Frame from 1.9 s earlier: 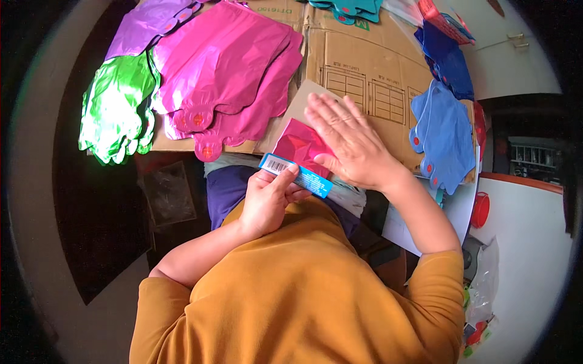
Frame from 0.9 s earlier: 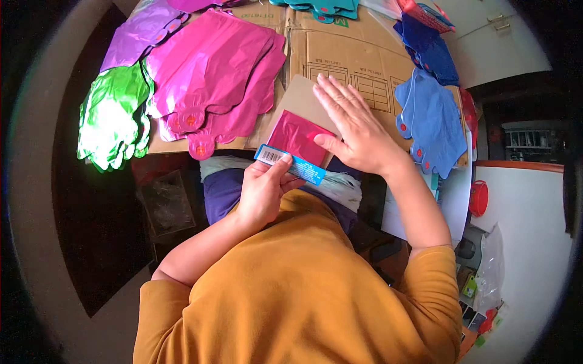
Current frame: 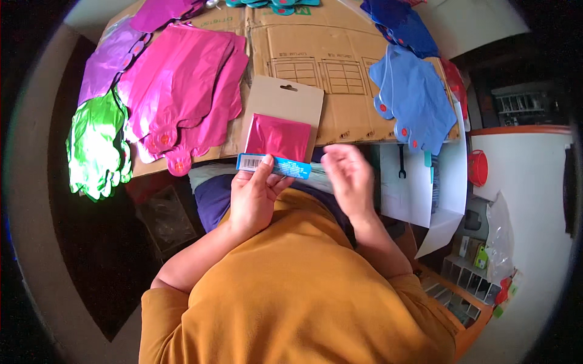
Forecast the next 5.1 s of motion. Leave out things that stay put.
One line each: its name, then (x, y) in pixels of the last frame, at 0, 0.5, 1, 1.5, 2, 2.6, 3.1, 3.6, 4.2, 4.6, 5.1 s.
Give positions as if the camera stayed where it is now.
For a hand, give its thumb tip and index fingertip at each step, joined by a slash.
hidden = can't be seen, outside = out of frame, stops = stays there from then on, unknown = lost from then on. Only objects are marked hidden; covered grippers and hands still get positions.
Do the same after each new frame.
cardboard hang card with folded pink foil balloon: (281, 128) (286, 131) (286, 133) (279, 134) (274, 127) (276, 129) (282, 130) (281, 132) (279, 144) (279, 140) (282, 139)
small white ribbon coil: (211, 3) (211, 3) (211, 3) (211, 3) (211, 3) (211, 3) (218, 6) (276, 91) hidden hidden hidden
left hand: (265, 159)/(271, 161) (259, 163)/(271, 164) (257, 162)/(270, 164) (276, 166)/(281, 168) (273, 159)/(281, 158) (280, 162)/(286, 165) (277, 162)/(284, 163) (274, 167)/(280, 168) (278, 172)/(283, 173) (278, 166)/(283, 167) (273, 160)/(279, 166)
right hand: (321, 157)/(325, 152) (301, 163)/(298, 166) (304, 161)/(298, 164) (294, 166)/(296, 175) (282, 152)/(264, 128) (283, 155)/(266, 131) (227, 7)/(226, 6) (285, 90)/(277, 91) (289, 142)/(279, 147) (288, 143)/(288, 140) (282, 140)/(279, 120)

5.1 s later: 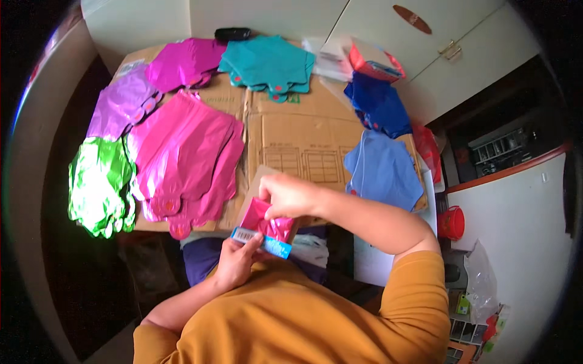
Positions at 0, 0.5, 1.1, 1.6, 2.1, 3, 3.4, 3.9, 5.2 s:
cardboard hang card with folded pink foil balloon: (267, 217) (273, 216) (272, 212) (247, 228) (264, 224) (326, 222) (301, 241) (299, 233) (290, 230)
clear plastic bag: hidden (325, 60) (346, 42) (295, 158) (283, 143) (274, 127) (273, 165) (279, 170) (285, 198)
left hand: (259, 235)/(263, 239) (256, 240)/(264, 246) (253, 236)/(260, 243) (230, 253)/(239, 258) (253, 249)/(259, 254) (285, 147)/(280, 143) (272, 202)/(273, 189) (269, 202)/(269, 196) (268, 229)/(276, 216)
right hand: (268, 218)/(266, 200) (315, 64)/(321, 71) (347, 54)/(345, 56) (319, 167)/(309, 174) (286, 251)/(274, 247) (347, 231)/(342, 227) (323, 249)/(316, 247) (318, 239)/(314, 236) (297, 244)/(296, 241)

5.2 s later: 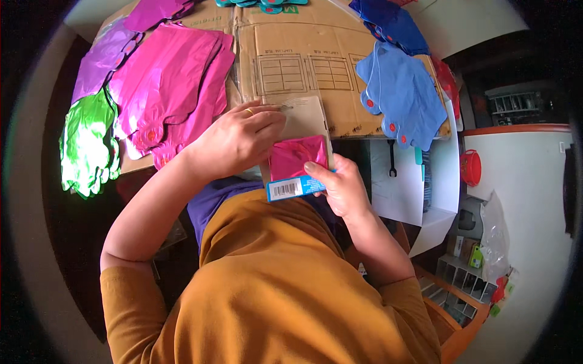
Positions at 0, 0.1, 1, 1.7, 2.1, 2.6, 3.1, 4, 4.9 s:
cardboard hang card with folded pink foil balloon: (296, 148) (294, 150) (284, 140) (283, 130) (278, 125) (275, 120) (269, 118) (276, 118) (275, 113)
clear plastic bag: (284, 102) (283, 104) (278, 118) (281, 115) (272, 116) (270, 112) (263, 107) (275, 108) (277, 105)
left hand: (268, 146)/(276, 129) (266, 150)/(274, 133) (275, 167)/(281, 159) (271, 152)/(278, 146) (243, 142)/(276, 140) (271, 148)/(283, 142) (255, 161)/(267, 152) (253, 151)/(266, 154) (289, 155)/(300, 138)
right hand: (306, 165)/(304, 161) (304, 163)/(302, 155) (296, 153)/(299, 145) (306, 173)/(302, 159) (307, 157)/(302, 145) (294, 161)/(289, 144) (288, 163)/(282, 142) (308, 142)/(299, 147) (305, 140)/(298, 147)

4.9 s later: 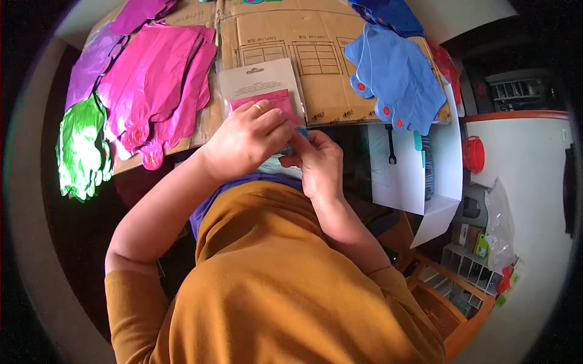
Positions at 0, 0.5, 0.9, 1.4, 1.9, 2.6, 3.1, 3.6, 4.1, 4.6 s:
cardboard hang card with folded pink foil balloon: (261, 102) (263, 110) (267, 111) (263, 107) (266, 104) (267, 102) (260, 110) (264, 108) (265, 111) (265, 117)
clear plastic bag: (261, 93) (262, 103) (266, 105) (262, 102) (266, 104) (267, 104) (261, 113) (265, 110) (266, 113) (265, 118)
left hand: (277, 144)/(288, 125) (241, 156)/(246, 146) (254, 149)/(263, 147) (253, 144)/(261, 142) (253, 145)/(263, 144) (263, 171)/(264, 176) (248, 57)/(246, 64) (255, 59)/(250, 63) (258, 62)/(249, 66) (260, 62)/(245, 72)
right hand: (295, 128)/(288, 135) (298, 128)/(292, 138) (305, 128)/(298, 137) (300, 123)/(293, 135) (286, 146)/(276, 141) (290, 142)/(283, 140) (289, 149)/(280, 148) (290, 147)/(282, 145) (290, 151)/(283, 146) (286, 157)/(280, 151)

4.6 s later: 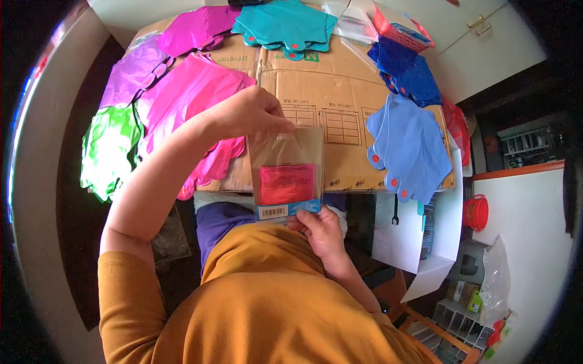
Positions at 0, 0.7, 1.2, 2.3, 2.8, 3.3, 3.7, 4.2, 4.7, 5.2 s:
cardboard hang card with folded pink foil balloon: (287, 175) (288, 166) (288, 169) (283, 171) (284, 172) (283, 171) (284, 170) (288, 166) (292, 167) (296, 163)
clear plastic bag: (287, 176) (288, 168) (288, 171) (283, 173) (284, 174) (283, 172) (285, 172) (288, 169) (292, 169) (295, 167)
left hand: (291, 125)/(276, 130) (282, 119)/(276, 124) (282, 119)/(280, 124) (289, 119)/(276, 129) (279, 126)/(269, 129) (285, 124)/(276, 131) (278, 129)/(275, 134) (279, 137)/(288, 128) (277, 156)/(292, 144) (300, 172)/(302, 130)
right hand: (299, 211)/(295, 205) (301, 207)/(298, 203) (300, 206)/(295, 204) (296, 209)/(295, 205) (298, 211)/(295, 208) (299, 208)/(295, 208) (299, 207)/(296, 208) (300, 206)/(297, 207) (305, 203)/(303, 200) (306, 200)/(303, 200)

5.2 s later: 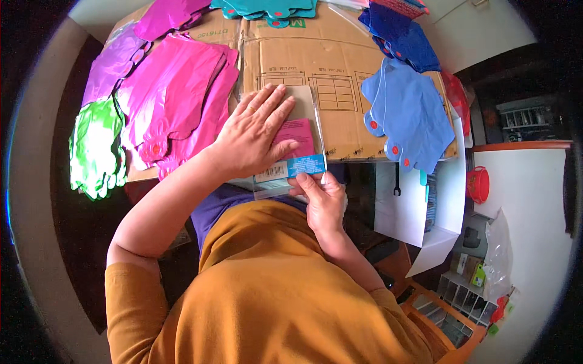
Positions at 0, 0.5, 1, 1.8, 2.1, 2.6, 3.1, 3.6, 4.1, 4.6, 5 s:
cardboard hang card with folded pink foil balloon: (287, 135) (287, 126) (294, 123) (293, 118) (290, 117) (294, 120) (293, 117) (292, 118) (291, 115) stops
clear plastic bag: (287, 138) (286, 130) (293, 127) (294, 121) (290, 120) (294, 123) (292, 120) (292, 122) (292, 119) stops
thin translucent straw: hidden hidden hidden hidden (344, 14) (341, 31) (334, 187) (324, 130) (322, 112) (330, 113) (329, 114)
left hand: (292, 144)/(292, 99) (297, 177)/(315, 131) (274, 170)/(281, 157) (293, 166)/(296, 151) (293, 162)/(292, 147) (289, 170)/(294, 157) (291, 156)/(295, 148) (294, 160)/(296, 152) (291, 162)/(297, 152) (286, 160)/(300, 153) (283, 159)/(299, 153)
right hand: (301, 174)/(298, 174) (311, 166)/(304, 162) (320, 164)/(309, 168) (320, 162)/(313, 175) (377, 83)/(378, 89) (360, 44)/(363, 43) (358, 207)/(364, 204) (326, 182)/(327, 169) (338, 147)/(342, 145) (346, 161)/(347, 151) (343, 164)/(344, 156)

